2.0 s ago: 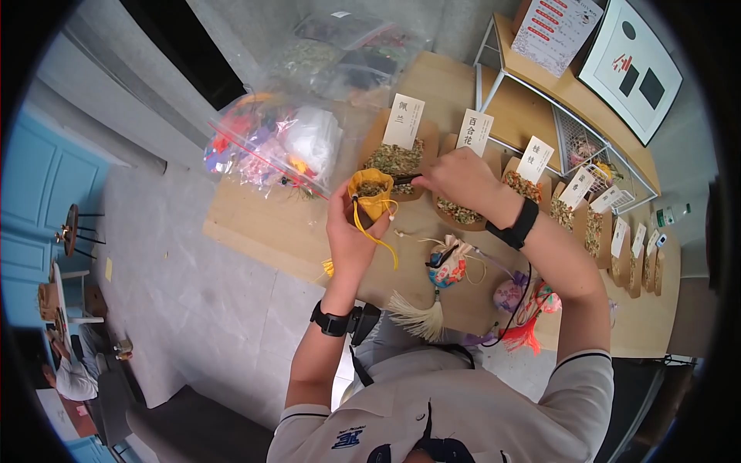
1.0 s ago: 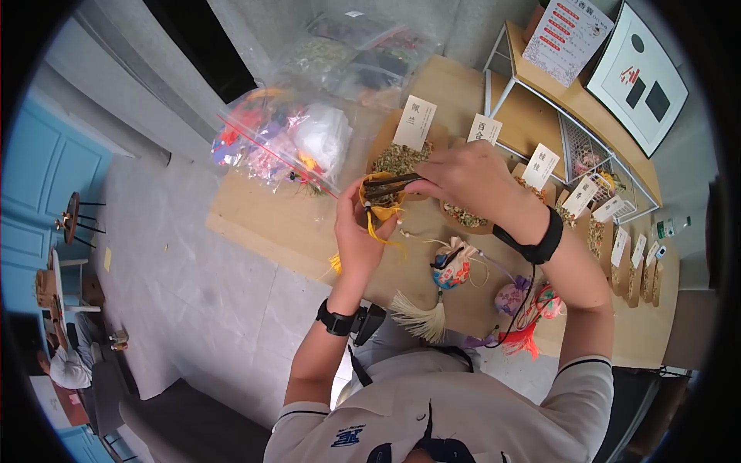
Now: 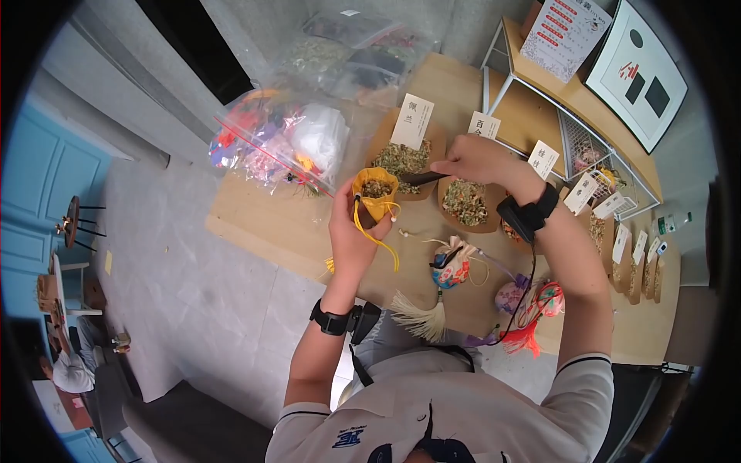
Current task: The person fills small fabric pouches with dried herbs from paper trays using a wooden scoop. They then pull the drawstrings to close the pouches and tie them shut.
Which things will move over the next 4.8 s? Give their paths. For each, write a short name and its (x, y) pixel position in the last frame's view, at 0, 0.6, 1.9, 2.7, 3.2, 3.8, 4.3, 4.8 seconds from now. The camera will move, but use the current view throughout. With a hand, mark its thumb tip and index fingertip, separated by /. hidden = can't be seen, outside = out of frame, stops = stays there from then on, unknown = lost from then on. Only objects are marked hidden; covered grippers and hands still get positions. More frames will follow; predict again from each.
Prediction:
dark wooden tongs: (431, 176) (418, 181) (442, 167) (412, 181) (424, 157) (406, 182) (404, 183) (423, 143)
right hand: (434, 167)/(460, 177) (419, 182)/(442, 183) (444, 162)/(471, 171) (413, 187)/(438, 186) (428, 163)/(452, 167) (414, 197)/(442, 186) (411, 196)/(436, 184) (422, 144)/(440, 148)

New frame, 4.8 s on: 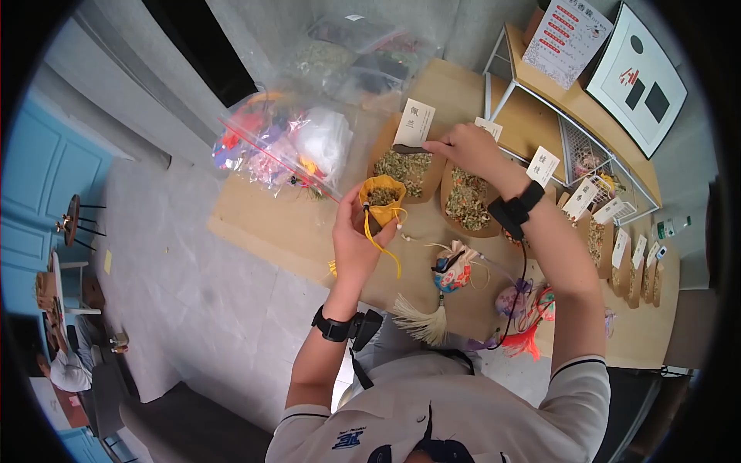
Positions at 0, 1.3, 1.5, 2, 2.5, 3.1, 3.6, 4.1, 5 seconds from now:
dark wooden tongs: (426, 148) (423, 172) (432, 157) (417, 188) (434, 161) (431, 181) (416, 185) (421, 173) (437, 166)
right hand: (425, 149)/(443, 154) (426, 180)/(451, 178) (435, 164)/(458, 166) (425, 201)/(449, 187) (439, 165)/(458, 165) (430, 174)/(458, 183) (417, 185)/(435, 184) (424, 175)/(440, 176) (438, 170)/(456, 163)

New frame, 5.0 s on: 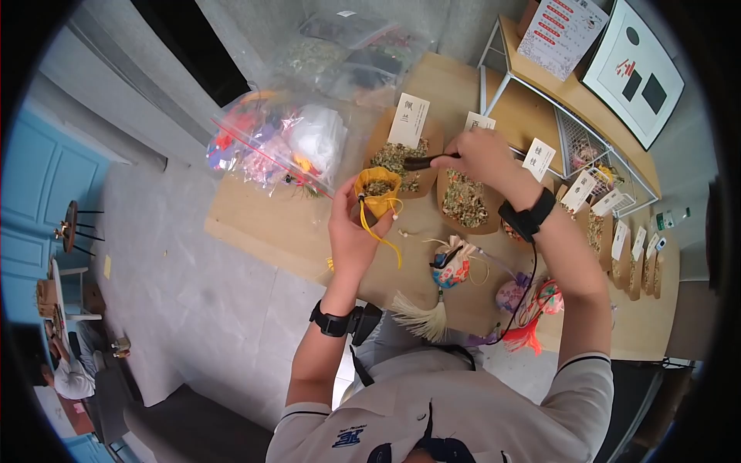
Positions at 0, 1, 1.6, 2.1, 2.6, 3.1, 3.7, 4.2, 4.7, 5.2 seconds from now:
dark wooden tongs: (433, 161) (410, 170) (414, 184) (407, 152) (430, 146) (421, 165) (421, 170) (426, 163) (412, 180) (444, 159)
right hand: (434, 165)/(452, 157) (410, 181)/(436, 178) (424, 193)/(440, 182) (404, 157)/(424, 154) (431, 148)/(455, 153) (421, 173)/(447, 165) (422, 181)/(449, 182) (432, 173)/(458, 174) (418, 194)/(440, 182) (445, 154)/(471, 158)

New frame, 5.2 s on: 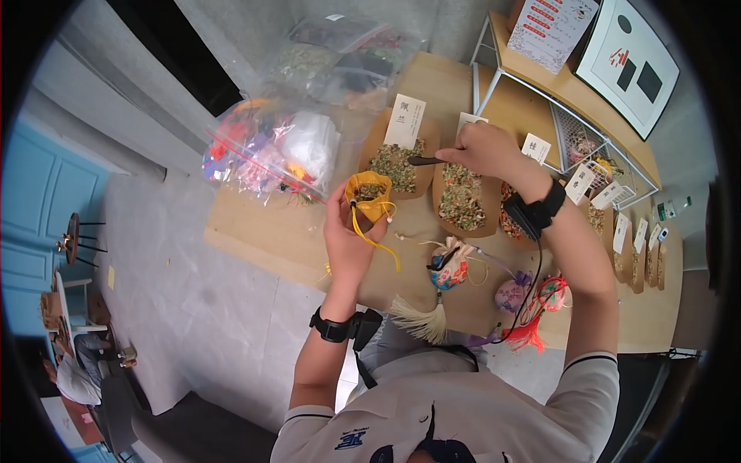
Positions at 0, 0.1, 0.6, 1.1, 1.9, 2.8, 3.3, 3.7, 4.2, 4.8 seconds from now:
dark wooden tongs: (438, 160) (436, 162) (415, 170) (405, 180) (418, 155) (400, 163) (410, 173) (409, 176) (421, 151) (416, 155)
right hand: (438, 155)/(465, 158) (437, 156)/(464, 160) (411, 167)/(441, 180) (404, 181)/(431, 179) (422, 162)/(447, 170) (400, 166)/(423, 161) (415, 179)/(444, 175) (411, 185)/(438, 181) (424, 155)/(444, 162) (418, 162)/(445, 168)

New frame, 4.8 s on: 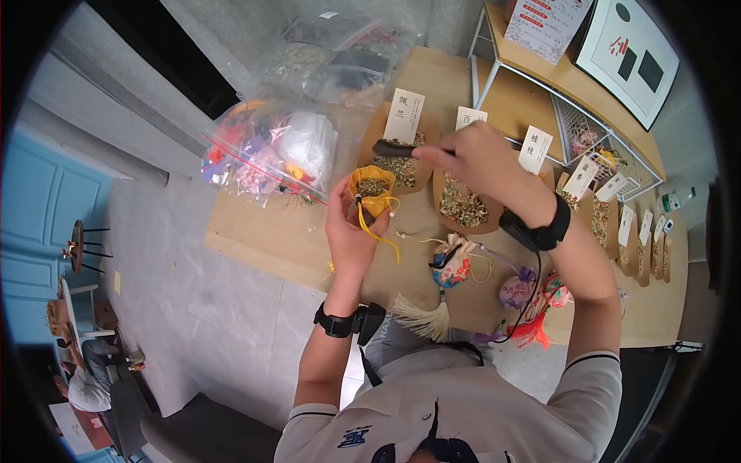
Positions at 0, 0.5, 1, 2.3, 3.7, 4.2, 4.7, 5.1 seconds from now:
dark wooden tongs: (413, 152) (419, 168) (415, 179) (425, 145) (416, 157) (403, 177) (399, 178) (428, 156)
right hand: (416, 160)/(444, 164) (421, 167)/(448, 168) (415, 189)/(447, 188) (426, 147)/(448, 148) (419, 160)/(443, 165) (407, 186)/(435, 183) (403, 187)/(423, 180) (431, 163)/(455, 156)

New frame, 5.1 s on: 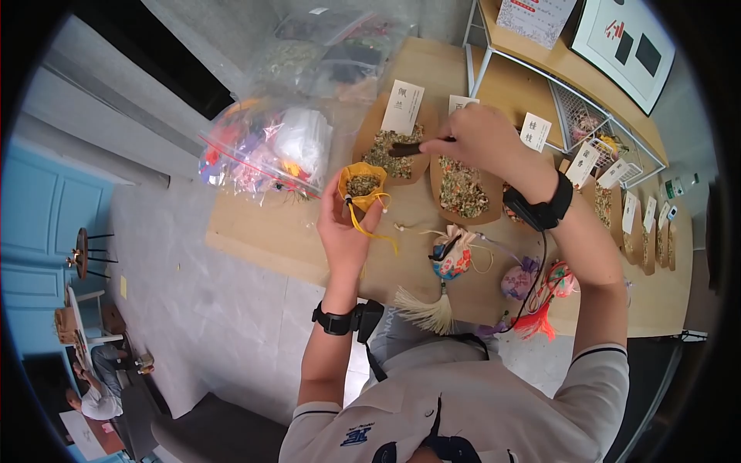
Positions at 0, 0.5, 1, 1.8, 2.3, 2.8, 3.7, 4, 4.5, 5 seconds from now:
yellow drawstring fabric pouch: (362, 188) (367, 182) (361, 182) (364, 181) (363, 181) (362, 181) (367, 188) (365, 190) (367, 203) (366, 208)
dark wooden tongs: (423, 147) (423, 157) (409, 151) (402, 135) (399, 152) (400, 157) (397, 164) (413, 137) (412, 150) (414, 155)
left hand: (378, 202)/(345, 171) (384, 198)/(350, 167) (377, 195)/(347, 168) (380, 195)/(352, 167) (380, 194)/(353, 167) (380, 194)/(352, 168) (384, 202)/(349, 169) (381, 204)/(345, 173) (388, 215)/(352, 180) (389, 221)/(353, 189)
right hand: (426, 154)/(451, 146) (429, 166)/(447, 151) (412, 160)/(436, 150) (401, 138)/(423, 134) (403, 162)/(426, 152) (401, 168)/(425, 166) (404, 180)/(429, 164) (417, 144)/(435, 138) (417, 161)/(428, 148) (387, 226)/(397, 212)

